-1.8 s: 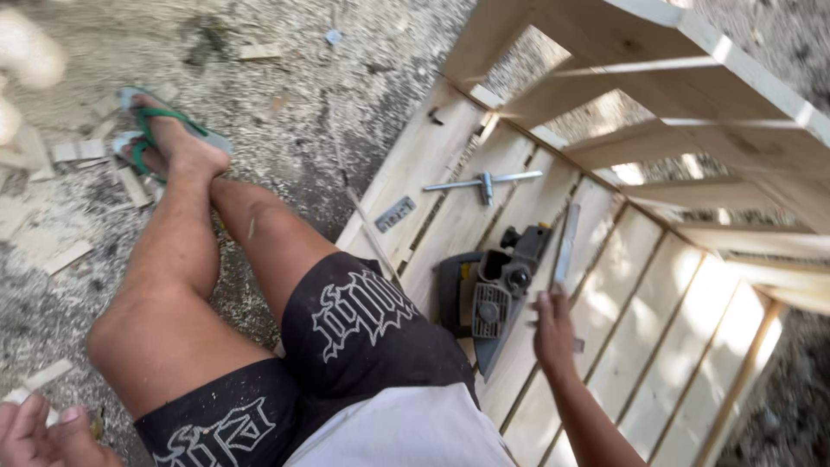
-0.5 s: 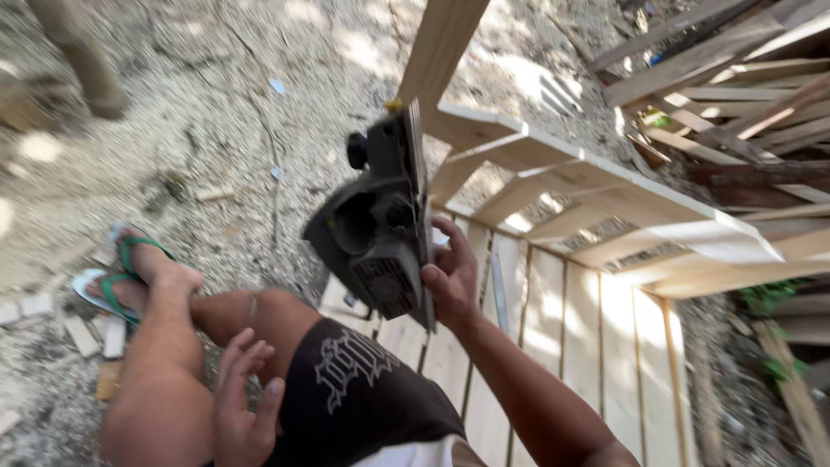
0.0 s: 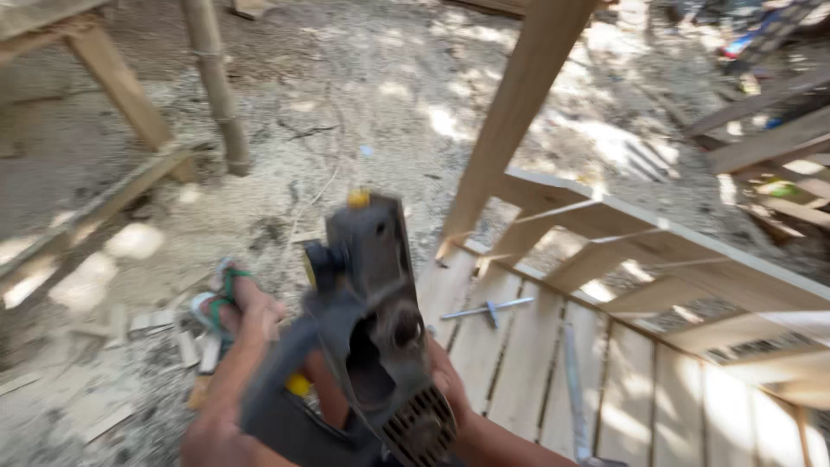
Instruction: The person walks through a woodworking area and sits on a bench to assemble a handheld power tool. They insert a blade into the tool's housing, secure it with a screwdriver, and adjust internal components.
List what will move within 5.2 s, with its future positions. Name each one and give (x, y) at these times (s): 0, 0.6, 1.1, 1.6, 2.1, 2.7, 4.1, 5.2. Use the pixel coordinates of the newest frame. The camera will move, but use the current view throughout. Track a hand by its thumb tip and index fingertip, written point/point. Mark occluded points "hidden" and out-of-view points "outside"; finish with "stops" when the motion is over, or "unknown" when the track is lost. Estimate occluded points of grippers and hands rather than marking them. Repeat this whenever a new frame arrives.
electric hand planer: (363, 337) (302, 454) (333, 441) (325, 437) (316, 424) (314, 435) (297, 431) hidden
metal planer blade: (416, 358) (416, 358) (416, 358) (416, 358) (414, 357) (394, 334) (302, 386) hidden
left hand: (254, 369)/(280, 357) (272, 444)/(221, 404) (292, 424)/(267, 388) (288, 428)/(286, 405) (281, 423)/(282, 403) (265, 433)/(272, 417) (242, 405)/(237, 385) unknown
right hand: (429, 364)/(389, 322) outside/(348, 424) (397, 384)/(395, 367) (411, 358)/(424, 333) (412, 352)/(425, 354) (377, 350)/(377, 349) (320, 393)/(311, 383) unknown

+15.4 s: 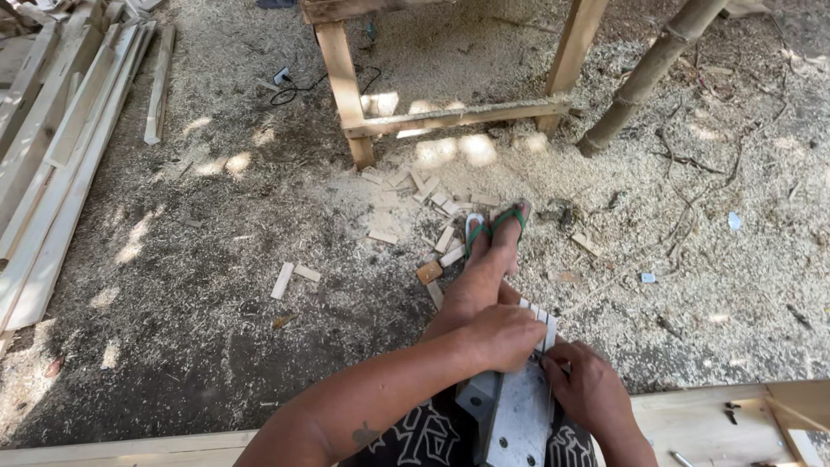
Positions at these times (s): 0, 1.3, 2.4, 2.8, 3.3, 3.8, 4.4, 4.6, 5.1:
electric hand planer: (516, 396) (515, 401) (526, 402) (517, 406) (531, 410) stops
small dark screwdriver bit: (730, 415) (730, 415) (730, 415) (730, 415) (645, 393) (550, 368) (543, 368) (537, 366) (528, 359)
left hand: (521, 350)/(525, 342) (509, 323)/(511, 315) (523, 355)/(519, 312) (515, 355)/(520, 322) (516, 360)/(523, 330) (517, 359)/(521, 328) stops
right hand: (549, 359)/(552, 358) (549, 352)/(557, 354) (552, 369)/(558, 364) (685, 378)/(692, 377) (729, 408)/(741, 420) (552, 379)/(559, 367) (545, 377)/(546, 366) (542, 374)/(542, 367) (537, 363)/(557, 372)

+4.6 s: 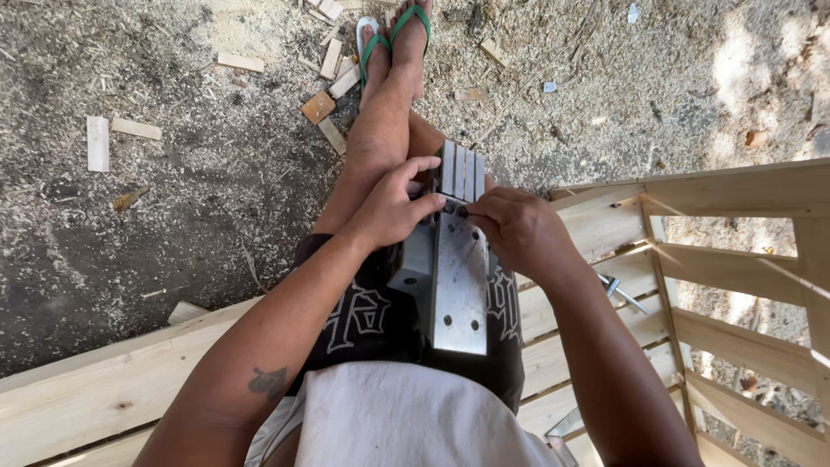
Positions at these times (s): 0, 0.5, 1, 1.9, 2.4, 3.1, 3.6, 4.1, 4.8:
small dark screwdriver bit: (467, 210) (452, 202) (454, 201) (454, 199) (454, 198) (451, 194) (451, 192) (452, 191) (458, 195)
right hand: (471, 218)/(471, 210) (463, 204)/(485, 211) (456, 203)/(479, 211) (453, 198)/(481, 211) (456, 200)/(477, 203) (464, 200)/(473, 198) (466, 204)/(469, 197) (464, 196)/(473, 199) (474, 212)/(482, 203)

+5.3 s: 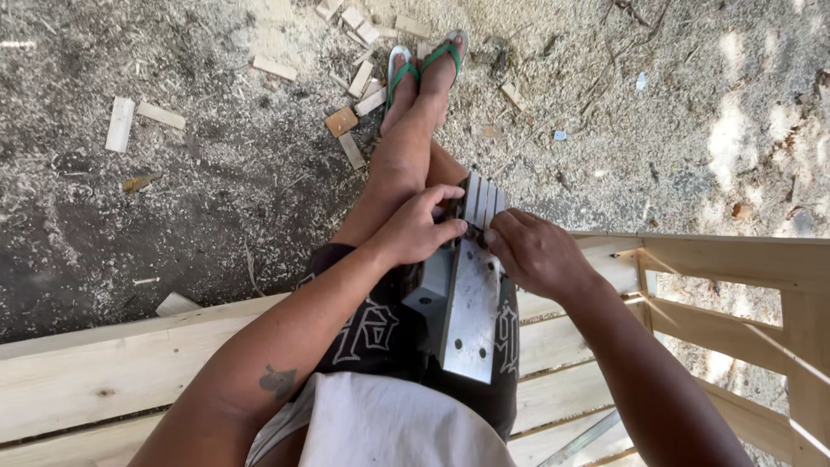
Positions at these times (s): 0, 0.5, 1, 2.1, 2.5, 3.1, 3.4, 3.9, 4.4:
electric hand planer: (467, 280) (466, 281) (464, 280) (467, 276) (467, 274) (463, 269) (460, 261) stops
left hand: (464, 226)/(461, 192) (464, 226)/(461, 195) (462, 228)/(461, 196) (462, 219)/(462, 190) (463, 217)/(462, 188) (459, 213)/(459, 184) stops

